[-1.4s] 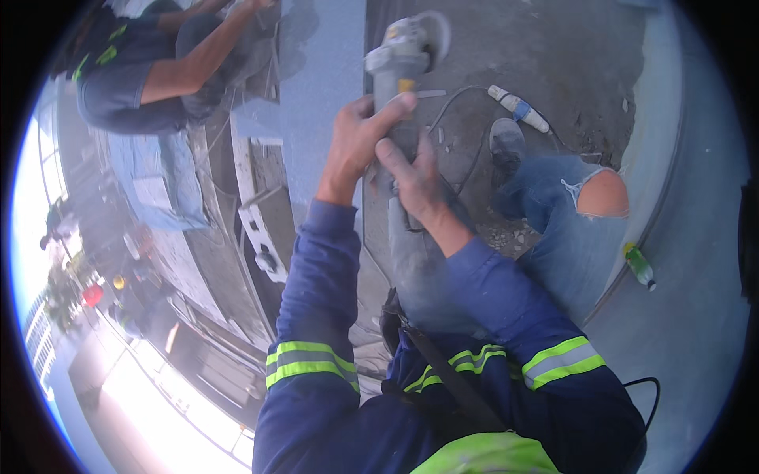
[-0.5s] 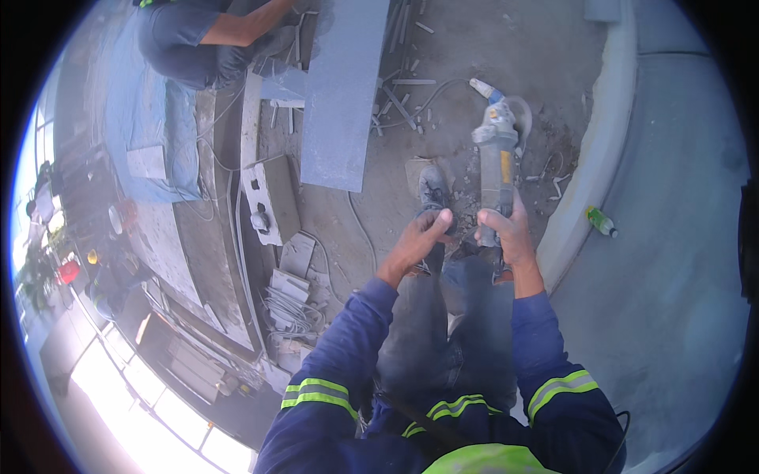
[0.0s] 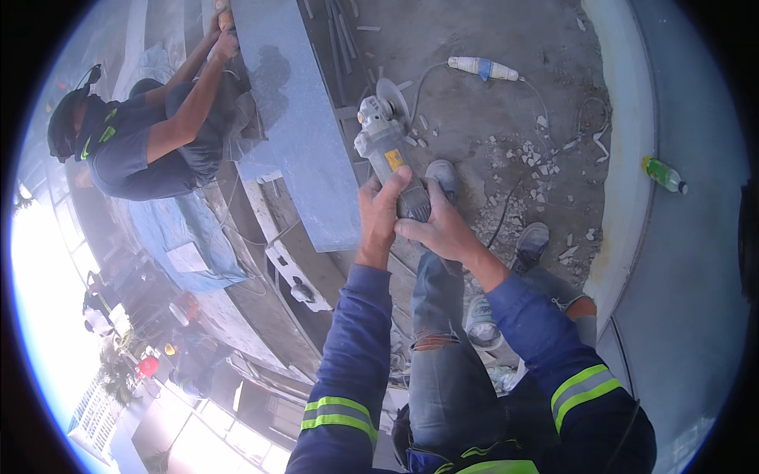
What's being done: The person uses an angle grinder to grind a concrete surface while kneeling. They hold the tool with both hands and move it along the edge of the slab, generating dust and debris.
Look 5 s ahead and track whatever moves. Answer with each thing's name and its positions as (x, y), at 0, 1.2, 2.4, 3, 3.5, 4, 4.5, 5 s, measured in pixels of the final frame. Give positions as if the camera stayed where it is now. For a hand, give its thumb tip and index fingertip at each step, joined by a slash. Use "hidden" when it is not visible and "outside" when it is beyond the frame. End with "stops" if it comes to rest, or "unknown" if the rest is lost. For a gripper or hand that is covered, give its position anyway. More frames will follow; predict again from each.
grey corded angle grinder: (389, 156) (309, 95) (309, 104) (321, 110) (316, 103) (309, 113) (312, 115) (309, 108)
left hand: (401, 171)/(405, 173) (298, 103)/(305, 98) (301, 105)/(309, 105) (325, 112)/(332, 119) (323, 102)/(321, 115) (304, 108)/(309, 113) (308, 118)/(315, 122) (305, 105)/(310, 110)
right hand: (400, 226)/(411, 184) (321, 128)/(324, 118) (316, 131)/(314, 138) (334, 130)/(327, 130) (325, 122)/(317, 132) (317, 134)/(315, 134) (321, 142)/(322, 138) (318, 129)/(315, 136)

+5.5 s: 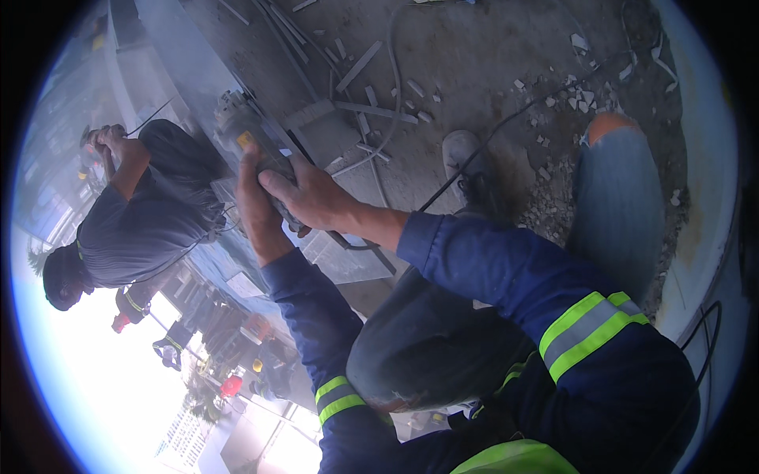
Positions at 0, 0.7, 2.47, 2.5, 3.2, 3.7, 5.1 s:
grey corded angle grinder: (254, 142) (251, 140) (261, 161) (262, 161) (257, 147) (264, 159) (266, 163)
left hand: (246, 146)/(266, 144) (244, 139)/(263, 138) (253, 161)/(273, 157) (254, 163)/(273, 159) (249, 146)/(268, 147) (256, 161)/(275, 157) (258, 165)/(277, 161)
right hand: (263, 175)/(284, 169) (258, 169)/(279, 163) (272, 194)/(288, 182) (271, 196)/(289, 183) (263, 176)/(282, 172) (276, 196)/(296, 185) (278, 196)/(291, 179)

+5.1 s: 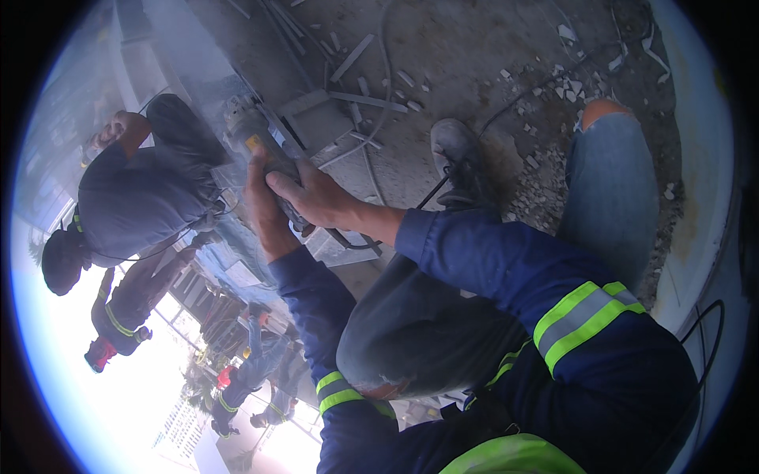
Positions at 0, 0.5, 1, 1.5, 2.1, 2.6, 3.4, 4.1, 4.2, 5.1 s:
right hand: (270, 177)/(284, 163) (263, 161)/(276, 158) (273, 182)/(287, 170) (270, 172)/(286, 172) (275, 179)/(286, 168) (273, 174)/(284, 165) (278, 180)/(289, 157) (275, 169)/(277, 181) (282, 173)/(283, 181) (270, 169)/(282, 169)

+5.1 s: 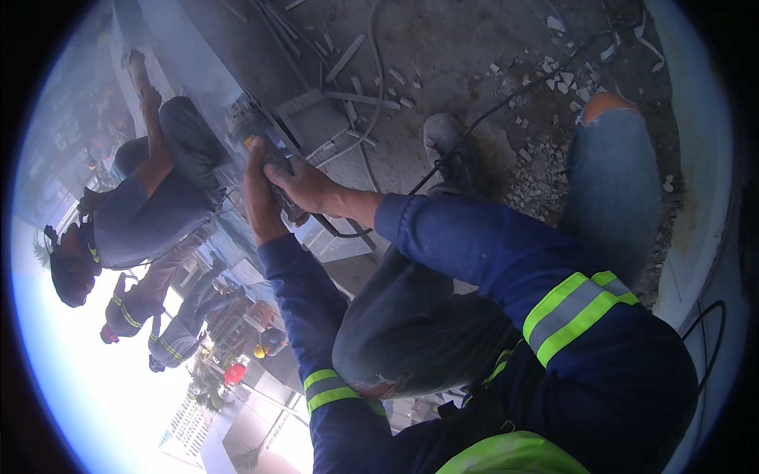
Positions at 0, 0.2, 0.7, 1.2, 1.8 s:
left hand: (255, 139)/(273, 139) (257, 142)/(274, 141) (264, 153)/(280, 151) stops
right hand: (265, 165)/(279, 166) (269, 169)/(280, 176) (277, 182)/(293, 186) (276, 179)/(289, 185) (275, 174)/(287, 179)

